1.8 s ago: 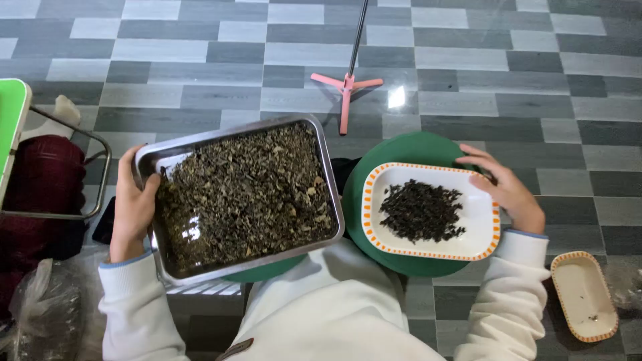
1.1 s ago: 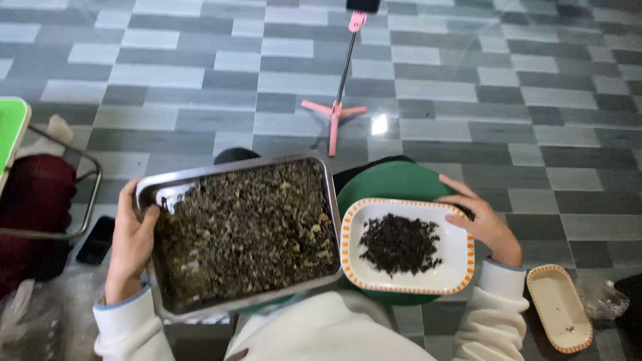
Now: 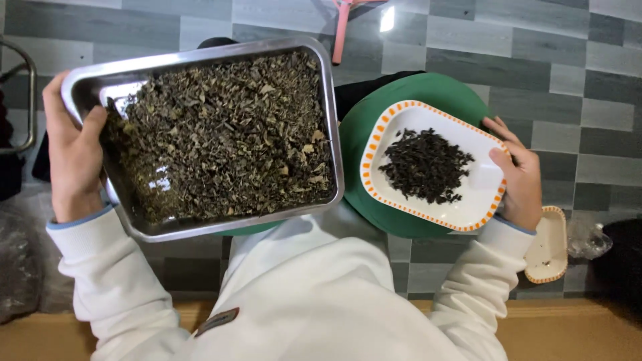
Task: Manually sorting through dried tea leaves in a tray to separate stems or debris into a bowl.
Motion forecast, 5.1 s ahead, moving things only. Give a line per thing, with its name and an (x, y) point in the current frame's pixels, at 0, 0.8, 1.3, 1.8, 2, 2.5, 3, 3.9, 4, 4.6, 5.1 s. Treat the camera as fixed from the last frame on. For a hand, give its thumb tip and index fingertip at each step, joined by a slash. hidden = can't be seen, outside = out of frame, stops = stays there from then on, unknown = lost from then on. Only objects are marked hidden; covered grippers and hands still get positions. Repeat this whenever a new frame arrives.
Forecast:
white bowl with orange-striped rim and dark leaves: (434, 166) (445, 175) stops
left hand: (101, 116)/(76, 73) (194, 182)/(174, 165) (243, 184)/(228, 175) (239, 179)/(235, 181) (231, 179)/(227, 181) (236, 169)/(232, 167) (234, 174)/(232, 172) (283, 212)/(287, 209) (285, 218)/(287, 210) (155, 147)/(140, 140) (182, 127)/(170, 117)
right hand: (491, 155)/(483, 160) (463, 223)/(482, 192) (261, 170)/(262, 164) (260, 165)/(259, 165) (277, 179)/(275, 178) (466, 189)/(474, 181) (356, 191)/(357, 187) (298, 203)/(293, 205) (310, 211)/(307, 202) (478, 188)/(487, 175) (456, 192)/(464, 180)

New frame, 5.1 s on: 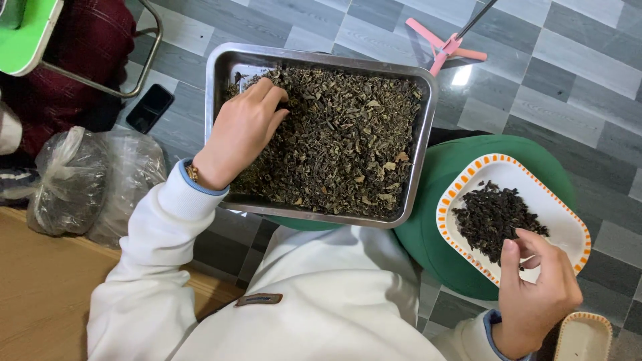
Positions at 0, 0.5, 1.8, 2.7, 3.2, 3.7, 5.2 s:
dark tea leaf with stem: hidden (284, 111) (352, 179) (351, 181) hidden hidden hidden
left hand: (282, 110)/(278, 99) (283, 115)/(280, 105) (346, 179)/(351, 175) (343, 182)/(347, 179) (344, 188)/(350, 182) (346, 187)/(349, 182) (330, 182)/(322, 147)
right hand: (511, 243)/(523, 235) (498, 240)/(509, 231) (359, 176)/(356, 179) (362, 180)/(358, 185) (347, 184)/(353, 188) (393, 205)/(393, 204) (345, 181)/(354, 156)

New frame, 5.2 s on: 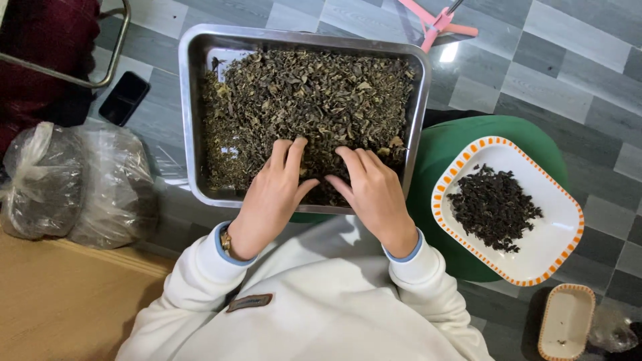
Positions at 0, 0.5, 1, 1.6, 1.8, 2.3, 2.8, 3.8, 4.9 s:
left hand: (314, 178)/(304, 141) (321, 163)/(315, 127) (321, 161)/(320, 129) (312, 162)/(316, 131) (311, 160)/(316, 129) (305, 158)/(314, 125) (302, 167)/(312, 121) (314, 173)/(315, 131) (309, 163)/(312, 136)
right hand: (330, 175)/(338, 149) (328, 161)/(328, 136) (337, 152)/(332, 131) (342, 155)/(339, 143) (343, 157)/(341, 142) (343, 160)/(342, 149) (345, 167)/(342, 171) (322, 177)/(319, 179) (540, 239)/(551, 237)

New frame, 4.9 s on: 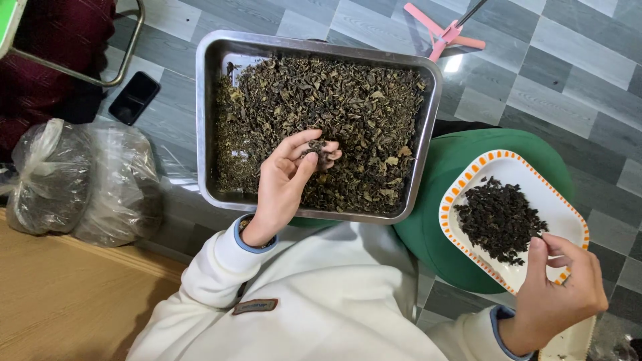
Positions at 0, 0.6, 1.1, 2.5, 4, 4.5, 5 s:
clump of dried tea leaves: (319, 152) (320, 151) (335, 157) (335, 162) hidden hidden hidden
left hand: (315, 159)/(319, 132) (318, 159)/(313, 132) (323, 168)/(324, 142) (332, 173)/(338, 142) (327, 174)/(330, 156) (292, 102)/(293, 99) (303, 92)/(308, 87)
right hand: (539, 241)/(550, 239) (536, 227)/(543, 221) (340, 163)/(344, 154) (340, 166)/(336, 169) (409, 192)/(408, 190) (537, 238)/(551, 222) (525, 231)/(537, 219)

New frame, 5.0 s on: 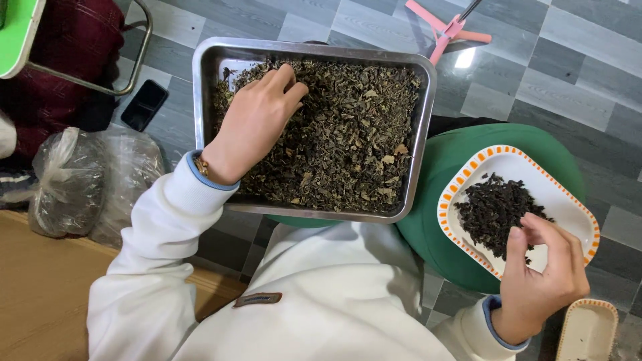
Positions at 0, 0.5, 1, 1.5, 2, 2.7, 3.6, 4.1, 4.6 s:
left hand: (289, 99)/(294, 94) (298, 94)/(297, 90) (302, 115)/(306, 98) (302, 117)/(312, 102) (300, 116)/(306, 107) (302, 119)/(313, 110) (360, 207)/(365, 208) (363, 238)/(365, 234) (275, 173)/(262, 169)
right hand: (519, 231)/(531, 218) (513, 233)/(523, 225) (503, 230)/(514, 220) (502, 228)/(513, 221) (503, 230)/(512, 221) (503, 231)/(514, 222) (374, 193)/(339, 177) (426, 191)/(421, 212) (526, 219)/(523, 221)

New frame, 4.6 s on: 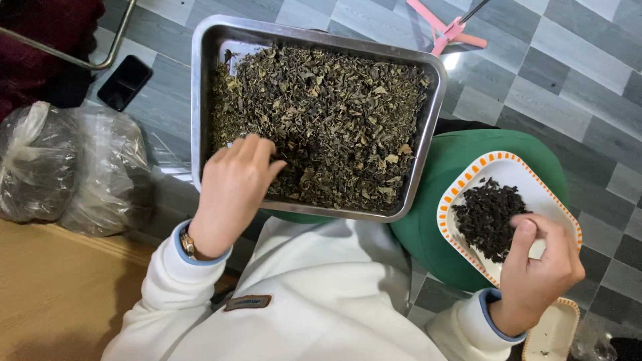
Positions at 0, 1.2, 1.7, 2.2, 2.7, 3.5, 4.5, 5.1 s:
small pinch of tea leaves and stems: hidden hidden (311, 134) (299, 128) (314, 136) (317, 141) (335, 159) (334, 160)
left hand: (277, 162)/(264, 157) (326, 146)/(309, 120) (308, 146)/(310, 130) (287, 130)/(301, 112) (313, 141)/(321, 115) (320, 144)/(328, 121) (326, 157)/(333, 148) (329, 160)/(334, 156)
right hand: (525, 220)/(521, 221) (484, 224)/(491, 217) (481, 224)/(487, 218) (468, 226)/(474, 218) (346, 167)/(354, 155) (339, 139)/(337, 139) (344, 156)/(341, 151) (342, 156)/(336, 157)

